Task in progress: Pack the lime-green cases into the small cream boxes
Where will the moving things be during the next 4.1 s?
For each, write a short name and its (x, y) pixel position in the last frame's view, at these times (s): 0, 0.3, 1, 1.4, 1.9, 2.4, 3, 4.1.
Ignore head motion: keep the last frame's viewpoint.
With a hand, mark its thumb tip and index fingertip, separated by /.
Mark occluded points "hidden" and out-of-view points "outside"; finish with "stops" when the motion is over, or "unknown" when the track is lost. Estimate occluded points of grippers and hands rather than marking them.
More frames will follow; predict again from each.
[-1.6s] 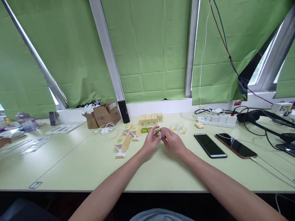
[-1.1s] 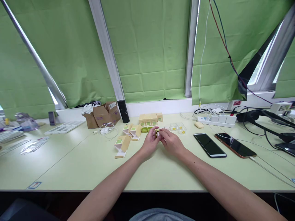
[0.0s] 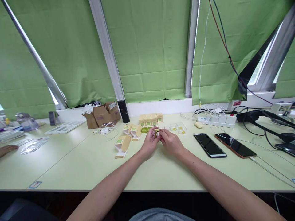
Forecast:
lime-green case with white insert: (157, 133) (157, 133) (160, 132) (161, 131) (161, 134) (160, 134) (156, 130) (153, 128)
clear plastic case base: (182, 130) (182, 130) (182, 130) (182, 130) (182, 130) (182, 130) (178, 130) (165, 138)
left hand: (163, 135)/(159, 129) (162, 134)/(159, 128) (160, 135)/(157, 127) (156, 134)/(155, 127) (158, 138)/(162, 131) (160, 138)/(160, 130) (157, 130)/(157, 130) (152, 127)/(154, 131)
right hand: (162, 136)/(158, 135) (162, 137)/(157, 132) (163, 136)/(162, 130) (162, 133)/(164, 127) (164, 130)/(163, 133) (164, 130)/(163, 137) (178, 130)/(177, 130) (172, 140)/(167, 133)

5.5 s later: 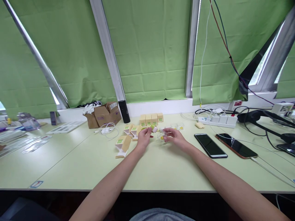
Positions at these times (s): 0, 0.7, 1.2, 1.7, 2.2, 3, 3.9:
lime-green case with white insert: (153, 128) (155, 129) (158, 131) (159, 131) (160, 132) (161, 131) (162, 131)
left hand: (152, 127)/(154, 131) (154, 128)/(155, 132) (157, 130)/(157, 134) (158, 131)/(158, 134) (159, 132)/(159, 133) (160, 134)/(157, 130) (162, 137)/(159, 129)

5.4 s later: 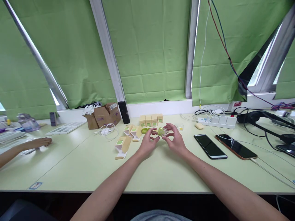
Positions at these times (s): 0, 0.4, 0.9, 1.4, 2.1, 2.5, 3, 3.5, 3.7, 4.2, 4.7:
lime-green case with white insert: (161, 131) (160, 133) (157, 135) (158, 137) stops
clear plastic case base: (164, 133) (162, 134) (158, 138) (158, 141) stops
small cream box with green label: (123, 145) (123, 145) (123, 145) (123, 145) (123, 145) (123, 145) (124, 150) (133, 139) (140, 131) (161, 123) (167, 123)
left hand: (159, 137)/(157, 130) (160, 138)/(159, 128) (158, 139)/(158, 132) (159, 142)/(159, 134) (154, 136)/(153, 129) (134, 130)/(131, 125) (128, 142)/(126, 133) (129, 140)/(130, 130) (136, 134)/(135, 124) (160, 130)/(162, 124) (157, 132)/(153, 121)
right hand: (163, 136)/(166, 124) (163, 138)/(165, 125) (168, 137)/(166, 127) (172, 140)/(168, 133) (172, 141)/(168, 133) (172, 140)/(169, 133) (172, 140)/(168, 132) (169, 136)/(167, 130) (168, 136)/(165, 131) (162, 130)/(160, 126) (166, 128)/(167, 124)

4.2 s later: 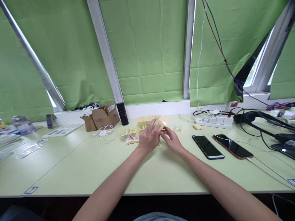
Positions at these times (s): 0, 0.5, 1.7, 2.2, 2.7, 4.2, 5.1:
small cream box with green label: (158, 126) (164, 126) (151, 135) (152, 130) (154, 132) (155, 134) (159, 132)
left hand: (158, 131)/(160, 125) (156, 133)/(151, 122) (157, 137)/(150, 128) (150, 130)/(149, 124) (152, 130)/(148, 126) (155, 134)/(154, 128) (164, 146)/(158, 125)
right hand: (160, 132)/(158, 127) (164, 130)/(165, 126) (167, 136)/(165, 127) (166, 136)/(165, 126) (163, 139)/(160, 129) (161, 138)/(160, 129) (164, 132)/(164, 127)

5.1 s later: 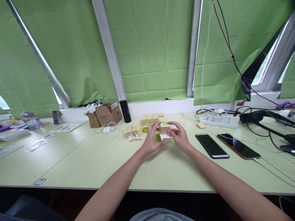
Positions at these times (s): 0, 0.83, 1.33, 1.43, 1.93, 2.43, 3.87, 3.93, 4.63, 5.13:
lime-green case with white insert: (159, 138) (159, 138) (159, 138) (159, 138) (159, 138) (159, 138) (159, 138) (159, 138) (161, 136) (168, 133)
clear plastic case base: (160, 142) (160, 142) (160, 142) (160, 142) (160, 142) (160, 142) (160, 142) (160, 142) (161, 140) (168, 138)
small cream box with green label: (165, 129) (161, 128) (160, 129) (160, 129) (161, 128) (160, 128) (153, 124) (152, 125) (151, 128) (159, 138)
left hand: (168, 144)/(161, 123) (160, 133)/(158, 125) (159, 132)/(157, 126) (159, 132)/(157, 126) (160, 132)/(157, 126) (161, 133)/(157, 126) (157, 128)/(152, 124) (157, 129)/(152, 126) (152, 132)/(147, 126) (159, 141)/(157, 132)
right hand: (167, 130)/(167, 124) (167, 132)/(164, 126) (166, 134)/(164, 128) (165, 134)/(164, 128) (165, 133)/(164, 128) (165, 132)/(164, 128) (163, 139)/(158, 128) (163, 139)/(158, 128) (165, 139)/(162, 134) (172, 137)/(169, 132)

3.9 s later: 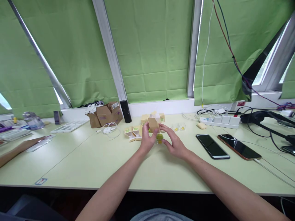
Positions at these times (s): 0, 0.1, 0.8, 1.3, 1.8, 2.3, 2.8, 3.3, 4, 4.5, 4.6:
lime-green case with white insert: (160, 137) (160, 137) (161, 136) (168, 134) (168, 134) (169, 133) (169, 133) (173, 120) (167, 127) (165, 131) (164, 132)
clear plastic case base: (160, 142) (160, 142) (161, 140) (168, 138) (168, 138) (169, 137) (169, 138) (172, 124) (166, 131) (164, 134) (164, 136)
small cream box with green label: (153, 125) (153, 125) (152, 128) (159, 138) (160, 139) (161, 140) (162, 140) (163, 142) stops
left hand: (157, 129)/(152, 124) (157, 129)/(152, 126) (152, 132)/(148, 126) (159, 141)/(157, 132) (155, 133)/(156, 132) (155, 133)/(157, 128) (154, 138)/(156, 129) (155, 139)/(159, 131) stops
right hand: (163, 140)/(158, 128) (164, 140)/(158, 128) (166, 140)/(162, 134) (172, 137)/(169, 133) (171, 137)/(169, 133) (171, 137)/(169, 133) (171, 137)/(169, 133) (174, 125)/(175, 118) (169, 131)/(168, 123) (168, 135)/(165, 129) (168, 136)/(165, 130)

